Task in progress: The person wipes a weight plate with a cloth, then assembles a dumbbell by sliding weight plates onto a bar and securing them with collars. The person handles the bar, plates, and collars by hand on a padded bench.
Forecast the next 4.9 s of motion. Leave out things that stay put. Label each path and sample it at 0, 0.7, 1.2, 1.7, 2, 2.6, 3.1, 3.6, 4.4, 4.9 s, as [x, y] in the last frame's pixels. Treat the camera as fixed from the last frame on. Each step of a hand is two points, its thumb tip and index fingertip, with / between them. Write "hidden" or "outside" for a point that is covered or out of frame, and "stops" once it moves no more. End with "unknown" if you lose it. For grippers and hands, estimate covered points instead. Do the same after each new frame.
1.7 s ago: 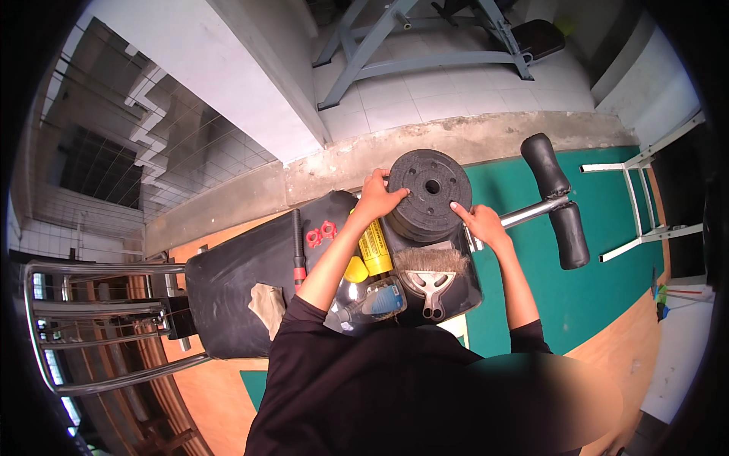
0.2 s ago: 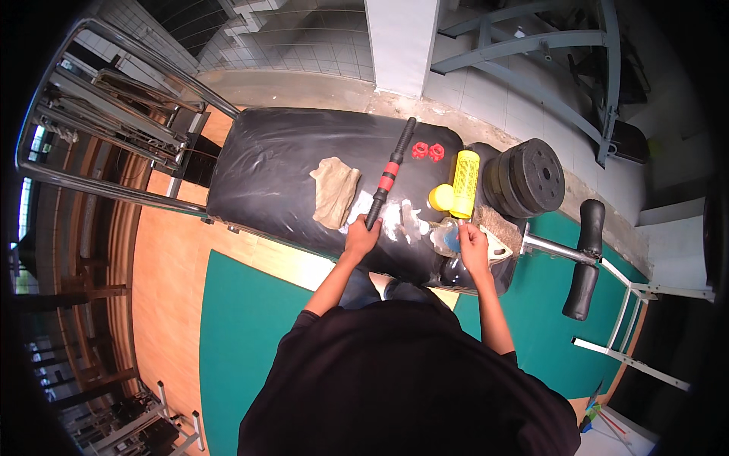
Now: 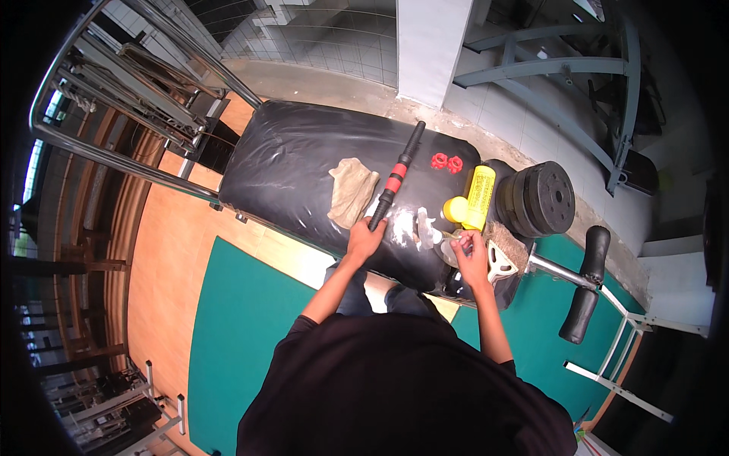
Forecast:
black dumbbell bar with red grip: [396, 178] [324, 169] [337, 163] [349, 171] [354, 167] [363, 156] [339, 180] [317, 189] [303, 185] [310, 178]
clear spray bottle: [453, 247] [450, 243] [402, 240] [430, 213] [405, 237] [400, 261] [445, 250] stops
beige cloth: [351, 192] [351, 192] [351, 192] [351, 192] [351, 192] [351, 192] [351, 192] [351, 192] [353, 173] [278, 181]
left hand: [384, 218]/[375, 227] [310, 223]/[304, 223] [313, 218]/[305, 213] [320, 224]/[312, 221] [323, 220]/[325, 217] [348, 208]/[356, 212] [334, 227]/[339, 232] [319, 235]/[325, 235] [279, 212]/[276, 204] [282, 203]/[286, 197]
right hand: [448, 246]/[461, 234] [433, 232]/[438, 222] [385, 207]/[391, 217] [428, 161]/[427, 171] [389, 198]/[396, 213] [375, 232]/[387, 243] [416, 244]/[419, 226] [416, 249]/[432, 221] [353, 191]/[356, 172] [295, 192]/[284, 185]

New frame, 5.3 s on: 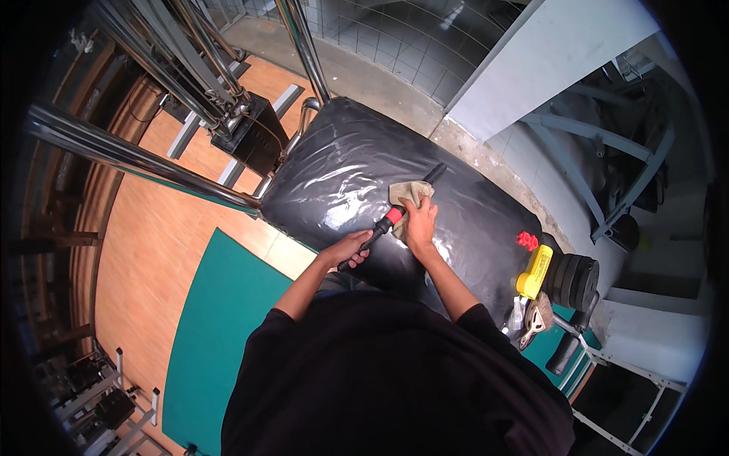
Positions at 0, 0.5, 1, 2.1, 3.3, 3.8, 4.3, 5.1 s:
black dumbbell bar with red grip: [399, 211] [400, 202] [390, 230] [394, 205] [324, 209] [303, 214] [376, 161] [474, 200]
beige cloth: [409, 201] [400, 226] [427, 186] [425, 239] [496, 189] [388, 210] [417, 281] [446, 221]
left hand: [370, 233]/[374, 239] [370, 224]/[373, 232] [362, 254]/[362, 245] [363, 236]/[358, 237] [303, 256]/[297, 246] [287, 263]/[283, 255] [354, 203]/[361, 205] [424, 235]/[437, 205]
right hand: [413, 214]/[403, 198] [408, 222]/[414, 204] [435, 184]/[431, 172] [440, 224]/[424, 221] [492, 190]/[501, 181] [388, 217]/[381, 201] [413, 293]/[403, 283] [445, 228]/[442, 225]

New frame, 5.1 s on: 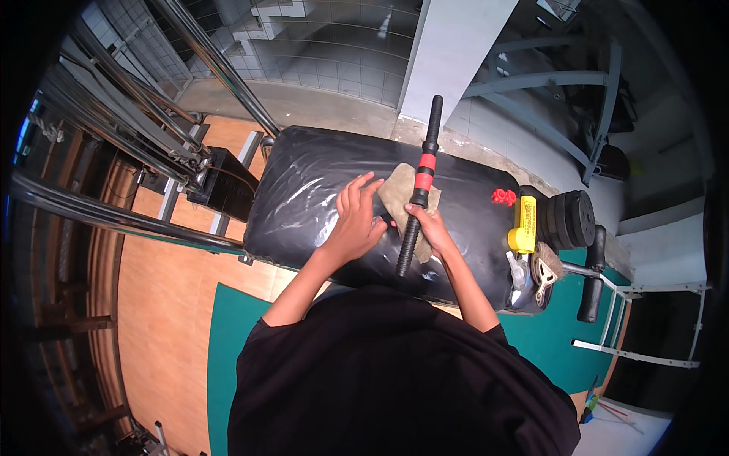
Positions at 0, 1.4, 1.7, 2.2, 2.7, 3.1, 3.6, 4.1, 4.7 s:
black dumbbell bar with red grip: [425, 171] [343, 219] [364, 225] [345, 235] [352, 239] [400, 234] [462, 214] [491, 212] [489, 215]
beige cloth: [404, 199] [450, 197] [413, 200] [457, 218] [461, 229] stops
left hand: [384, 217]/[385, 185] [344, 232]/[332, 227] [367, 234]/[357, 230] [348, 242]/[337, 238] [365, 248]/[350, 245] [416, 242]/[405, 240] [475, 224]/[462, 220] [501, 222]/[488, 217] [501, 223]/[490, 218]
right hand: [405, 206]/[404, 205] [463, 213]/[455, 190] [428, 207]/[417, 203] [461, 222]/[458, 207] [432, 266]/[448, 248] [438, 304]/[441, 293] [557, 245]/[575, 237] [554, 232]/[578, 209] [552, 235]/[574, 208]

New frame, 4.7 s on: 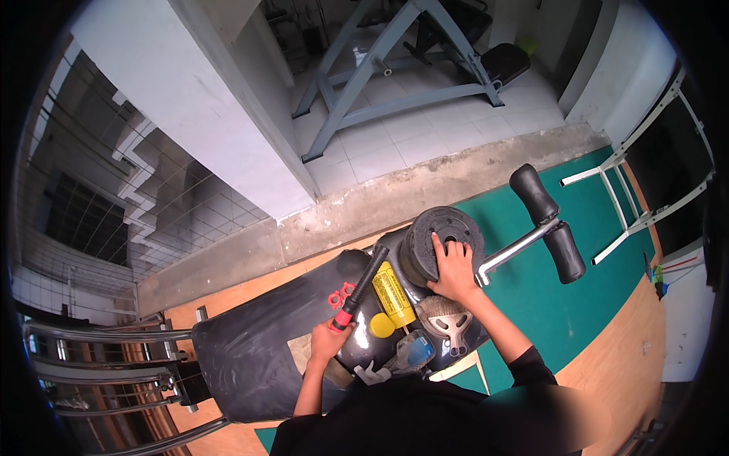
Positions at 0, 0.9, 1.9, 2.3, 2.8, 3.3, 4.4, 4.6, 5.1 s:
black dumbbell bar with red grip: [338, 326] [339, 321] [337, 320] [339, 319] [324, 344] [256, 390] [251, 375] [248, 367] [246, 361]
black weight plate: [447, 238] [447, 244] [475, 221] [481, 227] [419, 272] [297, 357] [252, 376] [255, 374] [264, 355]
left hand: [353, 326]/[345, 324] [354, 322]/[345, 321] [350, 319]/[340, 321] [353, 319]/[343, 315] [335, 349]/[326, 342] [263, 398]/[259, 389] [261, 379]/[255, 370] [258, 375]/[251, 364] [249, 366]/[246, 358]
right hand: [431, 283]/[437, 233] [431, 292]/[437, 240] [473, 244]/[476, 214] [495, 237]/[491, 228] [441, 281]/[435, 266] [301, 362]/[305, 353] [252, 389]/[262, 365] [256, 389]/[270, 368] [293, 377]/[294, 365]

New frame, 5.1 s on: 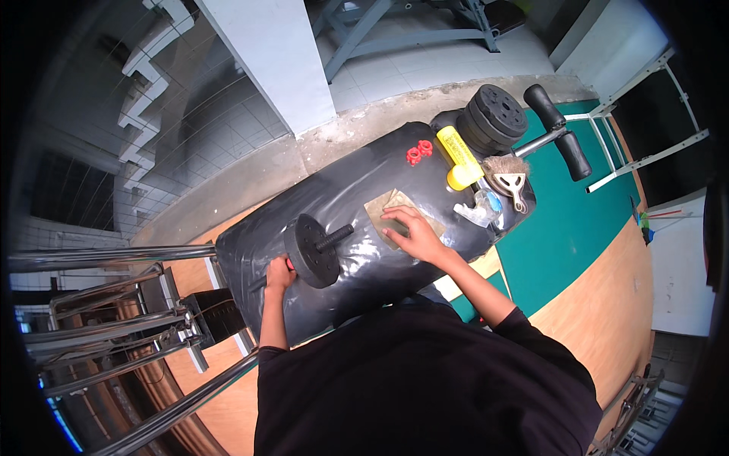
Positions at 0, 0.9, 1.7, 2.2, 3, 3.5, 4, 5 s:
black dumbbell bar with red grip: [289, 263] [280, 261] [284, 261] [294, 254] [302, 252] [278, 271] [303, 256] [331, 232]
black weight plate: [313, 250] [311, 245] [311, 246] [326, 238] hidden hidden [325, 236] [357, 215]
black weight plate: [501, 112] [497, 106] [495, 112] [462, 142] [321, 233] [300, 239] [276, 249] [261, 288]
left hand: [294, 269]/[289, 260] [291, 258]/[294, 249] [294, 261]/[295, 251] [315, 253]/[308, 238] [293, 270]/[282, 253] [336, 267]/[289, 233] [298, 271]/[267, 247] [239, 296]/[252, 297]
right hand: [385, 234]/[384, 219] [492, 119]/[506, 103] [488, 131]/[498, 106] [482, 135]/[473, 123] [326, 226]/[326, 217] [319, 242]/[317, 218] [342, 231]/[346, 221] [365, 217]/[366, 209]

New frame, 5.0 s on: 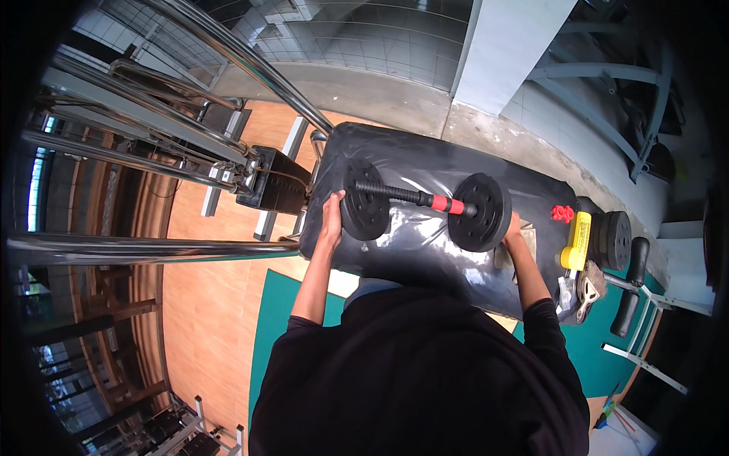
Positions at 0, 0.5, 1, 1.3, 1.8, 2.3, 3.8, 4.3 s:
black dumbbell bar with red grip: [448, 205] [443, 205] [426, 199] [431, 202] [432, 202] [411, 197] [402, 192] [404, 192]
black weight plate: [480, 212] [476, 213] [463, 208] [467, 211] [469, 211] [443, 204] [433, 200] [435, 200]
black weight plate: [362, 199] [343, 185] [370, 188] [392, 194] [397, 194] [387, 190] stops
left hand: [337, 190]/[346, 200] [332, 183]/[339, 185] [383, 191]/[363, 176] [399, 193]/[387, 184] [400, 187]/[379, 176] [380, 179]/[358, 161] [374, 172]/[351, 155] [375, 173]/[353, 156]
right hand: [485, 220]/[490, 214] [485, 219]/[491, 219] [475, 218]/[482, 210] [476, 219]/[484, 216] [493, 230]/[505, 206] [591, 239]/[612, 240] [628, 236]/[629, 240] [648, 237]/[639, 237]

